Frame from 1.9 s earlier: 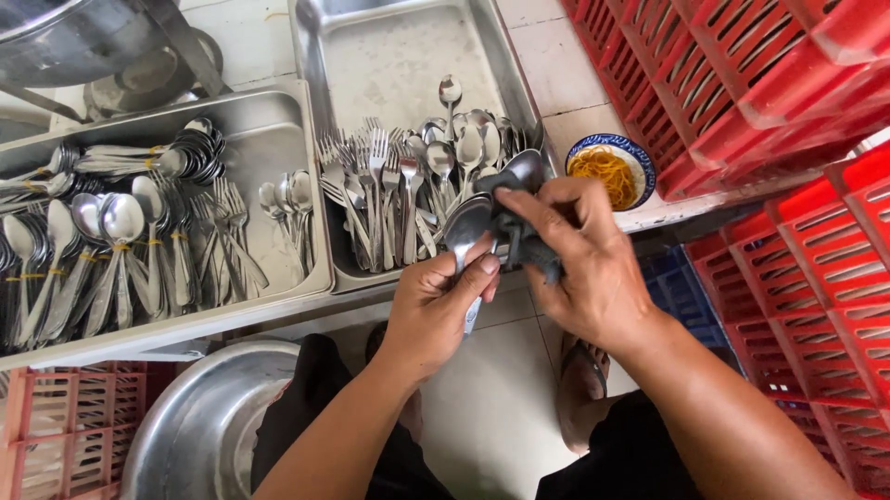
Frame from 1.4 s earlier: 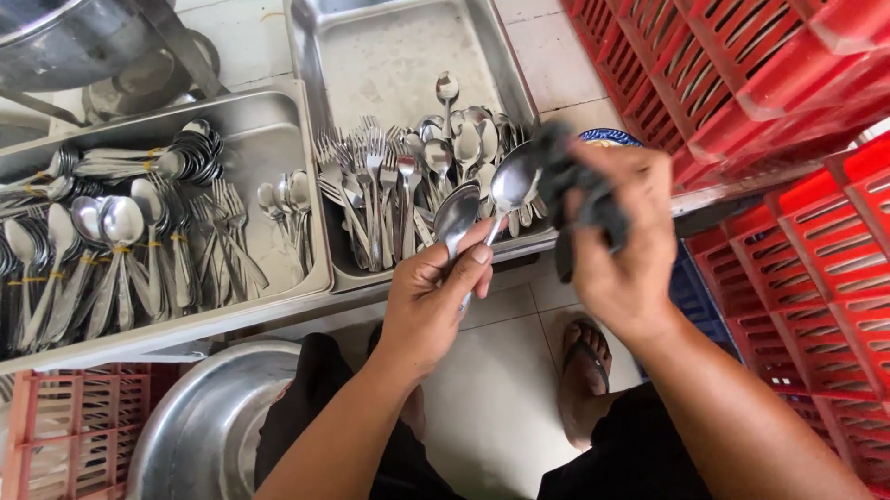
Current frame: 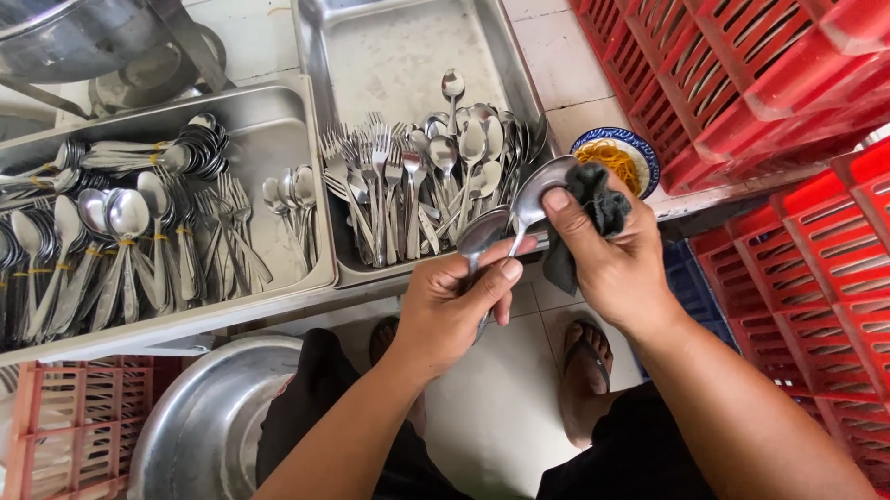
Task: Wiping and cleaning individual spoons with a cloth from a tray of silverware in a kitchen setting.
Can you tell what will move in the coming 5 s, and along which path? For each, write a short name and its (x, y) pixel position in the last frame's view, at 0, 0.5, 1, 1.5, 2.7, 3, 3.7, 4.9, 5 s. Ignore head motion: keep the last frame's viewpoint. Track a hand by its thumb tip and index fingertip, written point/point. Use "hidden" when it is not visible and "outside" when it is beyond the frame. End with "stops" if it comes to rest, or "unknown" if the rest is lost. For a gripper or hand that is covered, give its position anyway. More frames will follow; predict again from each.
dark grey cloth: (591, 211) (593, 179) (539, 216) (524, 239) (498, 262) (492, 279) (570, 209) (560, 229) (540, 238)
bunch of steel spoons: (494, 239) (466, 222) (464, 230) (454, 228) (429, 226) (430, 220) (435, 217) (471, 256) (462, 252)
left hand: (520, 268)/(530, 238) (495, 250)/(499, 216) (490, 258)/(494, 232) (481, 258)/(485, 238) (440, 247)/(458, 283) (435, 249)/(471, 240) (466, 241)/(471, 220) (491, 268)/(502, 260) (479, 262)/(492, 263)
right hand: (546, 201)/(542, 205) (556, 202)/(557, 169) (532, 225)/(517, 181) (517, 241)/(502, 206) (520, 281)/(475, 229) (523, 302)/(465, 258) (555, 197)/(560, 160) (567, 230)/(540, 178) (554, 253)/(517, 200)

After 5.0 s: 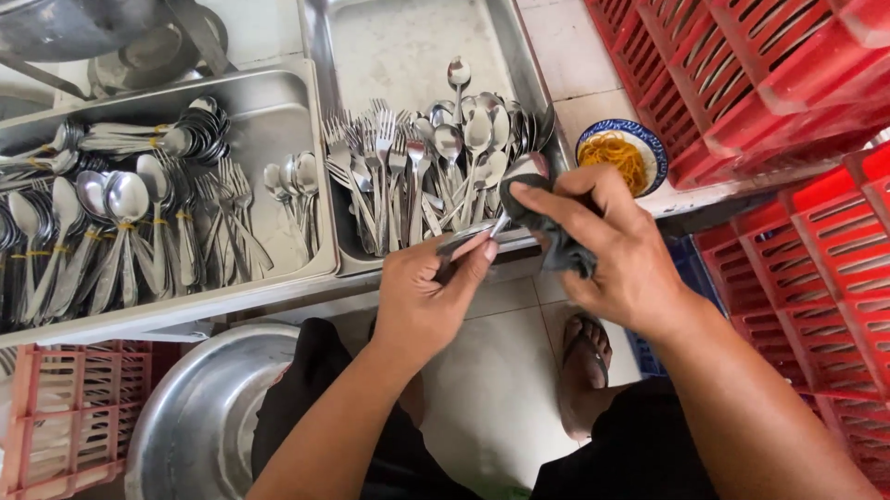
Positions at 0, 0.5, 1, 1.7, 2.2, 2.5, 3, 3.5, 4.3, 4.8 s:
dark grey cloth: (549, 229) (573, 218) (593, 192) (589, 208) (613, 204) (594, 212) (577, 220) (505, 232) (620, 185) (635, 170)
bunch of steel spoons: (470, 242) (476, 245) (462, 232) (477, 222) (491, 231) (499, 233) (501, 230) (485, 250) (436, 180) (480, 145)
left hand: (487, 252)/(500, 253) (496, 260)/(505, 240) (493, 245)/(440, 288) (493, 239)/(542, 259) (497, 250)/(529, 274) (504, 263)/(517, 263) (500, 251)/(522, 265) (493, 255)/(496, 271) (449, 222)/(458, 219) (467, 191)/(463, 201)
right hand: (562, 244)/(528, 189) (576, 223)/(552, 160) (573, 177)/(571, 138) (553, 183)/(549, 148) (576, 189)/(578, 175) (567, 208)/(567, 189) (545, 204)/(550, 182) (526, 246)/(502, 213) (591, 175)/(611, 147) (612, 158)/(632, 138)

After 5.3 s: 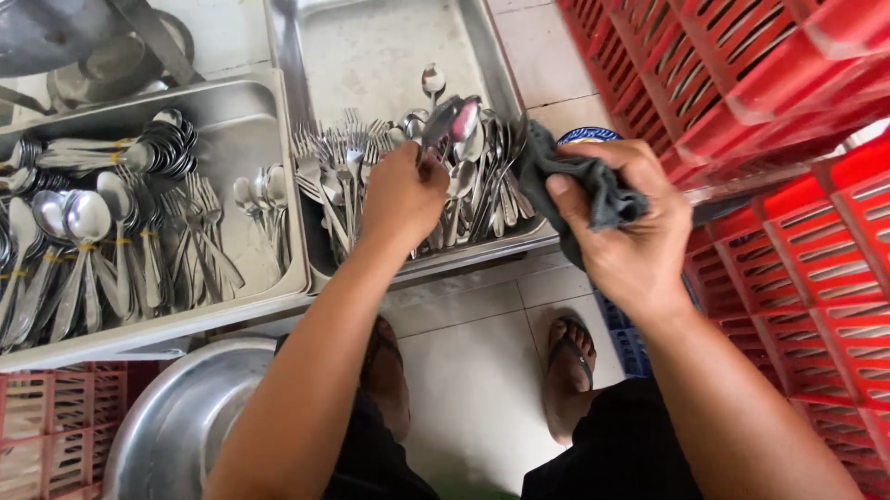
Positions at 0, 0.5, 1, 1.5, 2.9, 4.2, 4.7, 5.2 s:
dark grey cloth: (584, 187) (488, 239) (470, 237) (476, 208) (476, 218) (469, 229) (460, 242) (471, 224)
bunch of steel spoons: (439, 132) (434, 221) (414, 241) (420, 249) (411, 250) (411, 247) stops
left hand: (438, 171)/(441, 183) (461, 257)/(476, 251) (444, 267)/(450, 247) (450, 274)/(451, 247) (451, 273)/(446, 238) (446, 271)/(444, 292) (440, 260)/(455, 286) (446, 267)/(454, 241)
right hand: (557, 177)/(570, 155) (495, 245)/(480, 213) (487, 266)/(452, 207) (505, 222)/(474, 178) (511, 264)/(473, 196) (513, 259)/(466, 191) (498, 275)/(440, 203) (509, 262)/(465, 182)

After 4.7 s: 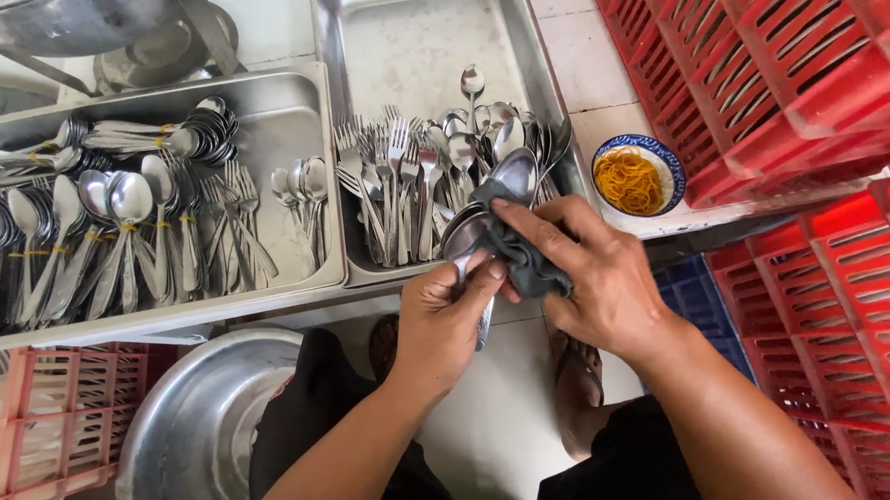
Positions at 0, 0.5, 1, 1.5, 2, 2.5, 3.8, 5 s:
dark grey cloth: (520, 247) (531, 230) (541, 226) (533, 246) (530, 234) (549, 230) (570, 236) (583, 253)
bunch of steel spoons: (467, 246) (469, 246) (477, 249) (467, 246) (462, 243) (472, 245) (481, 242) (503, 268)
left hand: (500, 265)/(513, 292) (503, 272)/(508, 246) (508, 274)/(511, 241) (497, 272)/(497, 306) (490, 265)/(501, 275) (501, 275)/(498, 234) (499, 270)/(516, 262) (523, 288)/(504, 344)
right hand: (555, 284)/(506, 207) (565, 271)/(532, 186) (576, 271)/(540, 187) (563, 278)/(532, 200) (560, 266)/(522, 202) (586, 284)/(542, 190) (558, 230)/(559, 182) (556, 254)/(552, 213)

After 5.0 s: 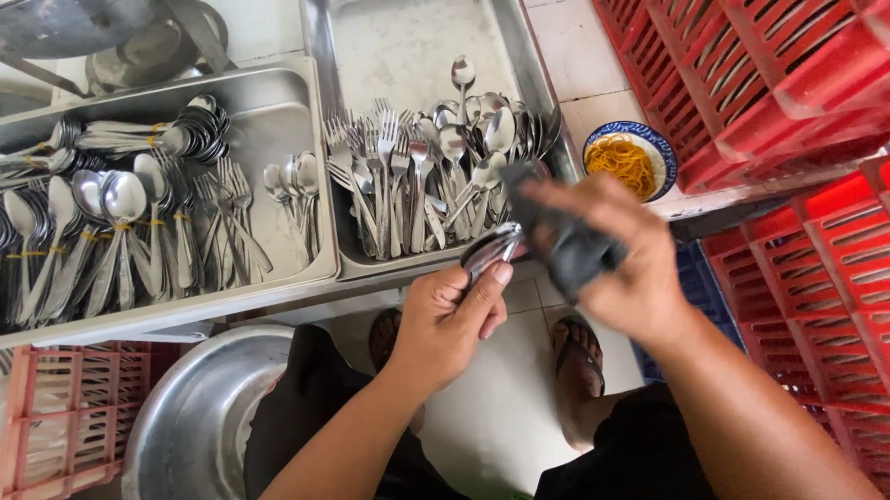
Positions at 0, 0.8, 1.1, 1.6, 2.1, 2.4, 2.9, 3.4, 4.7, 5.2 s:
dark grey cloth: (563, 236) (545, 246) (583, 217) (537, 261) (540, 255) (529, 265) (527, 267) (525, 273) (517, 256) (543, 227)
bunch of steel spoons: (487, 254) (476, 250) (488, 260) (467, 243) (458, 241) (450, 235) (435, 228) (432, 226) (436, 237) (465, 246)
left hand: (507, 273)/(490, 329) (498, 268)/(464, 320) (505, 279)/(494, 334) (492, 265)/(485, 316) (491, 262)/(508, 243) (477, 257)/(495, 249) (466, 251)/(476, 255) (465, 249)/(486, 213) (480, 263)/(488, 231) (501, 274)/(513, 237)
right hand: (537, 238)/(531, 196) (523, 252)/(513, 207) (567, 212)/(559, 166) (526, 258)/(512, 218) (511, 271)/(520, 219) (513, 270)/(501, 228) (512, 274)/(498, 228) (509, 283)/(493, 242) (503, 272)/(513, 209) (531, 240)/(536, 177)

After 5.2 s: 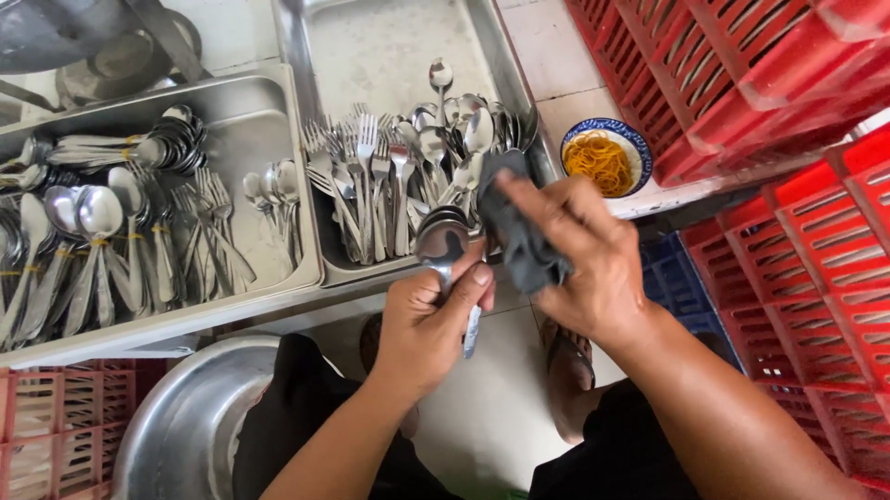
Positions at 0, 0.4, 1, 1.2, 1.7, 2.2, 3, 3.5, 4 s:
dark grey cloth: (520, 229) (502, 244) (505, 236) (515, 216) (498, 238) (507, 250) (562, 222) (528, 251) (541, 236)
bunch of steel spoons: (445, 250) (438, 247) (443, 244) (442, 244) (436, 241) (435, 240) (451, 237) (472, 250) (460, 238)
left hand: (482, 277)/(493, 239) (473, 273)/(487, 253) (476, 274)/(484, 245) (476, 266)/(483, 304) (468, 269)/(477, 243) (465, 266)/(475, 246) (484, 272)/(500, 246) (494, 283)/(505, 289) (475, 266)/(503, 277)
right hand: (510, 242)/(511, 180) (528, 267)/(482, 203) (504, 257)/(490, 193) (522, 239)/(506, 172) (523, 273)/(479, 202) (504, 265)/(479, 211) (528, 214)/(563, 172) (493, 239)/(507, 199) (505, 225)/(519, 180)

